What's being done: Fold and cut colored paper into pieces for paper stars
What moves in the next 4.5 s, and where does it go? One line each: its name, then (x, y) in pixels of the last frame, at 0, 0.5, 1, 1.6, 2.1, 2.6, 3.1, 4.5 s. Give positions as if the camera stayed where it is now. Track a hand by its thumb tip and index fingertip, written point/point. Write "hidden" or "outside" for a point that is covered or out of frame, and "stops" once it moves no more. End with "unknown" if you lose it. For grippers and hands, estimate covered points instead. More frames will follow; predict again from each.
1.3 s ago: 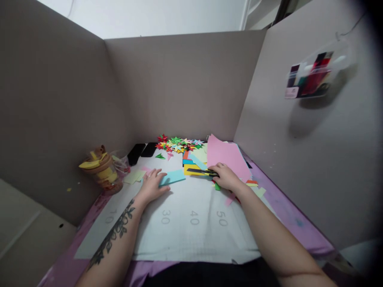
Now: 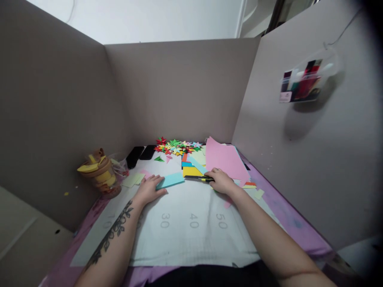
black and yellow utility knife: (207, 179) (207, 177) (207, 178) (207, 181) (200, 179) (202, 180) (200, 177) (200, 184)
left hand: (165, 189)/(164, 177) (162, 182)/(164, 178) (164, 188)/(164, 179) (167, 189)/(167, 184) (165, 185)/(171, 181) (164, 184)/(171, 180) (172, 184)/(180, 178) (173, 183)/(179, 178)
right hand: (213, 182)/(204, 175) (212, 180)/(205, 173) (212, 181)/(204, 175) (211, 183)/(201, 176) (200, 181)/(192, 178) (204, 182)/(196, 177) (202, 180)/(194, 175) (203, 186)/(194, 182)

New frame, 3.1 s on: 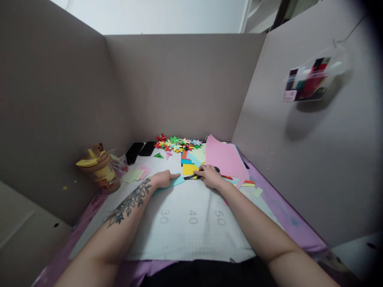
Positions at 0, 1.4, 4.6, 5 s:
black and yellow utility knife: (199, 175) (199, 182) (174, 212) (201, 174)
right hand: (202, 177)/(193, 173) (202, 183)/(193, 179) (182, 209)/(169, 207) (206, 176)/(199, 169)

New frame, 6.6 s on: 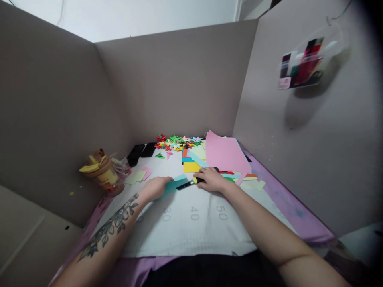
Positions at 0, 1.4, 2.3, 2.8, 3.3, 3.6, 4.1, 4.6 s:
light blue folded paper: (166, 187) (162, 193) stops
black and yellow utility knife: (197, 179) (199, 184) (198, 181) (196, 180) (192, 178) (188, 178) (183, 177) (181, 178)
left hand: (164, 185)/(172, 181) (184, 211)/(185, 194) (184, 211)/(184, 193) unknown
right hand: (199, 182)/(194, 176) (201, 187)/(194, 183) (199, 184)/(192, 181) (197, 183)/(190, 181) (192, 182)/(186, 180) (189, 181)/(183, 180) (184, 180)/(178, 179) (180, 181)/(175, 179)

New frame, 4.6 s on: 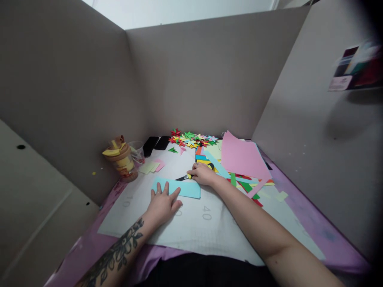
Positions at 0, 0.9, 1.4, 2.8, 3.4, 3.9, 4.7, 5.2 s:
black and yellow utility knife: (194, 175) (176, 171) (197, 166) (223, 181) (223, 182) (219, 183) (213, 181) (217, 187)
left hand: (179, 202)/(179, 189) (179, 202)/(179, 189) (182, 200)/(180, 190) (183, 184)/(178, 176) (183, 184)/(179, 177) (184, 185)/(182, 180) (187, 188)/(186, 177) (179, 179)/(180, 175)
right hand: (193, 177)/(187, 175) (175, 175)/(171, 172) (197, 168)/(192, 163) (230, 187)/(219, 176) (230, 188)/(219, 176) (224, 187)/(212, 179) (208, 183)/(202, 181) (216, 187)/(207, 184)

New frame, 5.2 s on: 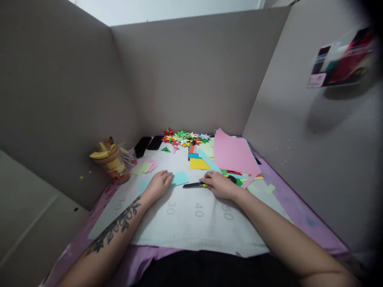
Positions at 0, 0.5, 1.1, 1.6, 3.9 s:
black and yellow utility knife: (208, 184) (215, 179) (215, 179) (208, 179) (196, 185)
left hand: (171, 178)/(173, 174) (163, 191)/(164, 178) (163, 191)/(165, 179) (164, 184)/(168, 183) (164, 190)/(176, 176)
right hand: (207, 184)/(200, 182) (213, 179)/(206, 177) (214, 180)/(205, 177) (206, 180)/(197, 177) (192, 188)/(187, 186)

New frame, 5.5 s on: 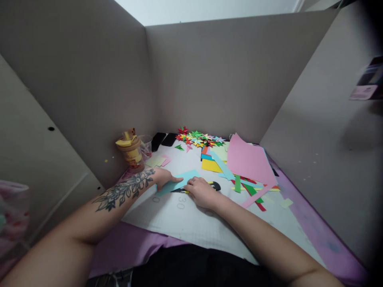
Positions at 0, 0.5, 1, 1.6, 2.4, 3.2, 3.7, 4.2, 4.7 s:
light blue folded paper: (178, 182) hidden hidden (178, 189) (179, 168) (174, 171) (184, 172) (188, 177) (193, 178)
light blue cut paper piece: hidden hidden hidden hidden (170, 194) (200, 163) (197, 162) stops
black and yellow utility knife: (194, 189) (185, 192) (209, 169) (237, 174) stops
right hand: (189, 193)/(186, 192) (180, 198)/(177, 197) (210, 175)/(203, 169) (216, 170)/(214, 164) (197, 180)/(192, 175) (203, 165)/(200, 160) (191, 179)/(188, 182) (186, 192)/(188, 190) (190, 189)/(190, 188)

